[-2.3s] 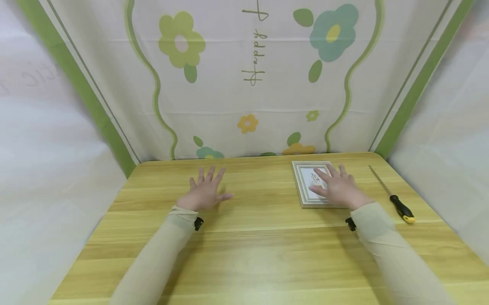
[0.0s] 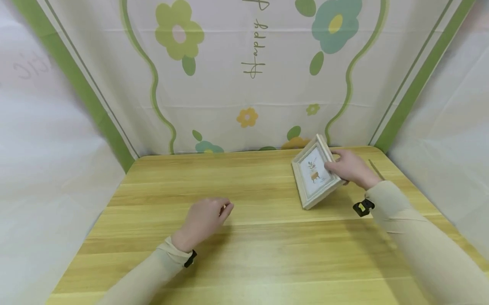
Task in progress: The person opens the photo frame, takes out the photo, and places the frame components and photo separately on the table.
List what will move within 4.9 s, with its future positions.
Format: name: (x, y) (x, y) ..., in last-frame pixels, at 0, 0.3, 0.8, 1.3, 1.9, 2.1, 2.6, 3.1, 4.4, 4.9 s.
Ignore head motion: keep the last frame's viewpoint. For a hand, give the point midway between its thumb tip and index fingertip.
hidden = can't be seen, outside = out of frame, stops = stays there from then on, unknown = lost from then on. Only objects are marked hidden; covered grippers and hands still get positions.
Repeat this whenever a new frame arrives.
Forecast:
white photo frame: (316, 171) (318, 174) (313, 184) (295, 190) (279, 188) (278, 192) (272, 196) stops
left hand: (230, 211) (219, 199) (205, 194) (193, 186) (200, 189) (200, 191) (203, 191) (206, 191) (252, 195) (257, 199)
right hand: (329, 158) (325, 156) (317, 177) (285, 173) (261, 186) (254, 193) (247, 201) (259, 190) (392, 185) unknown

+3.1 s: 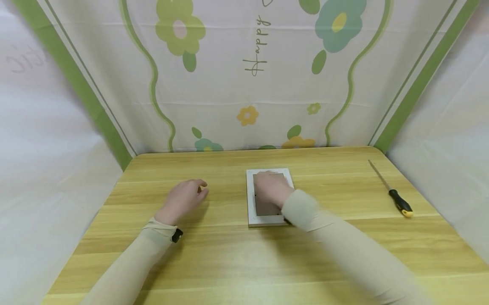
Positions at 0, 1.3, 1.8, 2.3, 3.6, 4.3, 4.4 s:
black and yellow screwdriver: (392, 191) (392, 191) hidden hidden (331, 190) (316, 192) (315, 192)
left hand: (206, 190) (252, 194) (257, 199) (257, 198) unknown
right hand: (260, 190) (392, 185) unknown

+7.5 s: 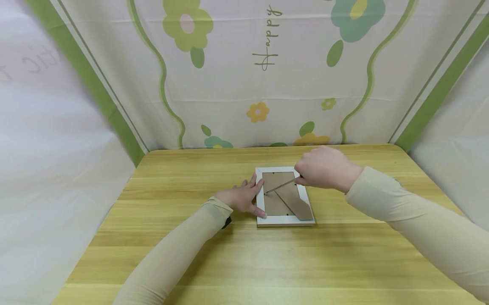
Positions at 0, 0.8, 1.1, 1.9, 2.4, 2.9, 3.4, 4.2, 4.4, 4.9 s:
black and yellow screwdriver: (300, 178) (317, 192) (318, 195) (309, 178) (298, 175) (291, 173) (298, 168) (275, 165) (275, 166) (311, 178)
right hand: (306, 183) (317, 200) (317, 201) (309, 188) (305, 181) (297, 181) (302, 173) (276, 165) (278, 166) (308, 185)

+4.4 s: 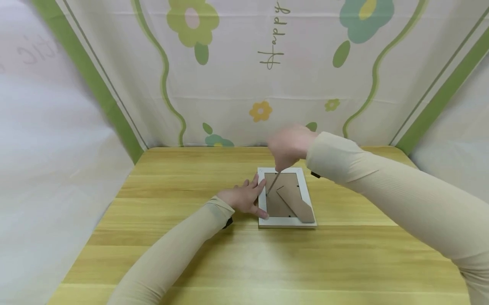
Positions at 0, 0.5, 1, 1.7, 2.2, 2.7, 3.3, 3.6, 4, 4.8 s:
black and yellow screwdriver: (281, 167) (316, 179) (317, 183) (296, 173) (288, 170) (278, 169) (273, 169) (271, 170) (272, 170) (297, 169)
right hand: (284, 167) (313, 186) (317, 191) (304, 176) (289, 171) (279, 169) (274, 170) (271, 169) (273, 169) (303, 175)

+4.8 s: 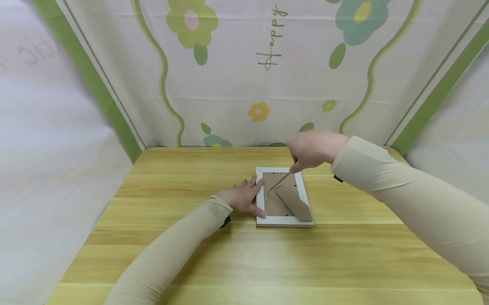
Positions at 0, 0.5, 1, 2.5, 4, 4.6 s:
black and yellow screwdriver: (294, 168) (290, 169) (272, 169) (313, 146) (357, 177) (362, 183)
right hand: (301, 174) (294, 176) (273, 169) (318, 148) (358, 179) (365, 185)

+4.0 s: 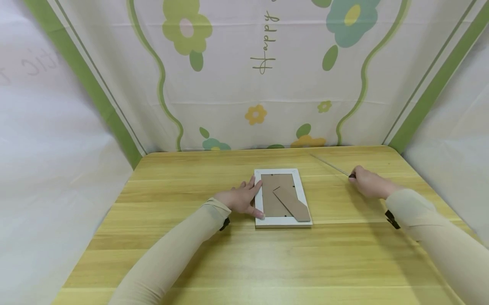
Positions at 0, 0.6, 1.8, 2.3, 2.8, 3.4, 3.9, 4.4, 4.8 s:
white photo frame: (281, 197) (281, 197) (281, 197) (281, 197) (281, 198) (281, 197) (278, 187) (276, 183) (279, 188)
black and yellow screwdriver: (352, 176) (359, 182) (363, 184) stops
right hand: (354, 179) (362, 184) (360, 176) (316, 168) (295, 172) (293, 173) (301, 171) (308, 179) (309, 191)

